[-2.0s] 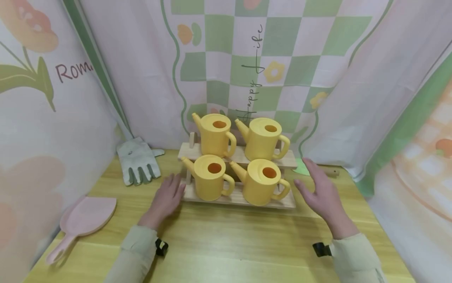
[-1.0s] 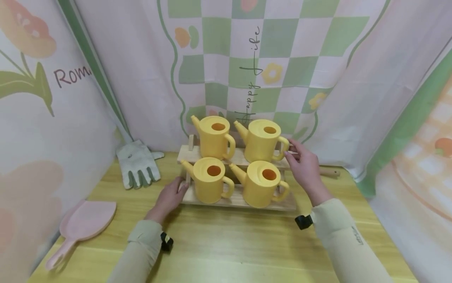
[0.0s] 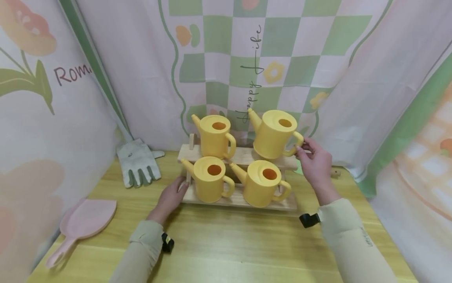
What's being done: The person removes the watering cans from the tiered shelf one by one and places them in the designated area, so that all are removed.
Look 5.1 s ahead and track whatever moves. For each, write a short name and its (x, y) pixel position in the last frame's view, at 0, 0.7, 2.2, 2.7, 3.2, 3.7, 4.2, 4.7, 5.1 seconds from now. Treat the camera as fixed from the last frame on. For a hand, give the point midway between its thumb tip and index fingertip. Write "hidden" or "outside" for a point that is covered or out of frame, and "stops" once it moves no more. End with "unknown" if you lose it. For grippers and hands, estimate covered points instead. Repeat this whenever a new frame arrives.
yellow watering can: (275, 134) (307, 145) (323, 176) (311, 176) (305, 173) stops
right hand: (307, 142) (343, 155) (352, 187) (336, 185) (331, 185) (332, 183) (332, 166) (295, 152) (265, 149)

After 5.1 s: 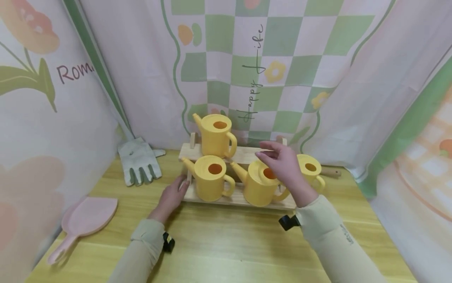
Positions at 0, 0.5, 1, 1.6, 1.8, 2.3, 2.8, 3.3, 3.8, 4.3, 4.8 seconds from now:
yellow watering can: (216, 134) (216, 134) (216, 135) (223, 136) (228, 133) (250, 128) (286, 132) (315, 146) (345, 157) (355, 175) (346, 180)
right hand: (266, 149) (247, 144) (241, 144) (249, 142) (256, 139) (282, 136) (320, 142) (351, 158) (381, 173) (388, 191) (377, 196)

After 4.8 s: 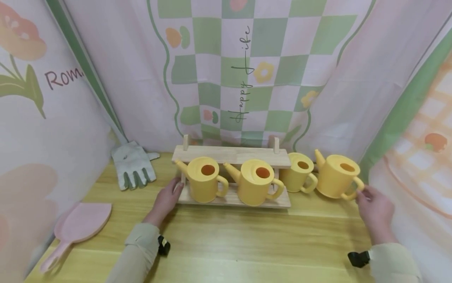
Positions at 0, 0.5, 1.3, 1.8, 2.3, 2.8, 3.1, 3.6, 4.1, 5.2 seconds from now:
yellow watering can: (337, 176) (330, 175) (328, 172) stops
yellow watering can: (255, 182) (255, 182) (255, 182) (255, 182) (255, 182) (255, 182) (254, 182) (255, 183) (267, 184) (310, 196)
right hand: (367, 191) (359, 189) (360, 179) (324, 179) (297, 186) (289, 187) (290, 187) (291, 189) (306, 192) (351, 209)

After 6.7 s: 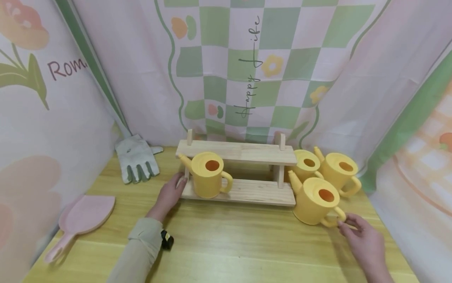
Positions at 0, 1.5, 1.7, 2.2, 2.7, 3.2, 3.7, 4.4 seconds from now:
right hand: (349, 220) (319, 196) (311, 195) (293, 191) (277, 187) (257, 187) (242, 183) (237, 182)

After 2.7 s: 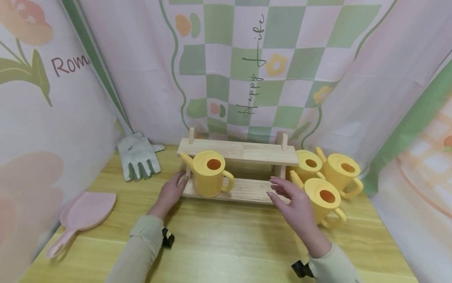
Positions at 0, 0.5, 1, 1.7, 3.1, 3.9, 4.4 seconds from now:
yellow watering can: (209, 174) (209, 174) (209, 174) (210, 174) (276, 174) (359, 174) (379, 190)
right hand: (278, 187) (258, 187) (243, 183) (239, 182) (313, 188) (399, 195) (422, 212)

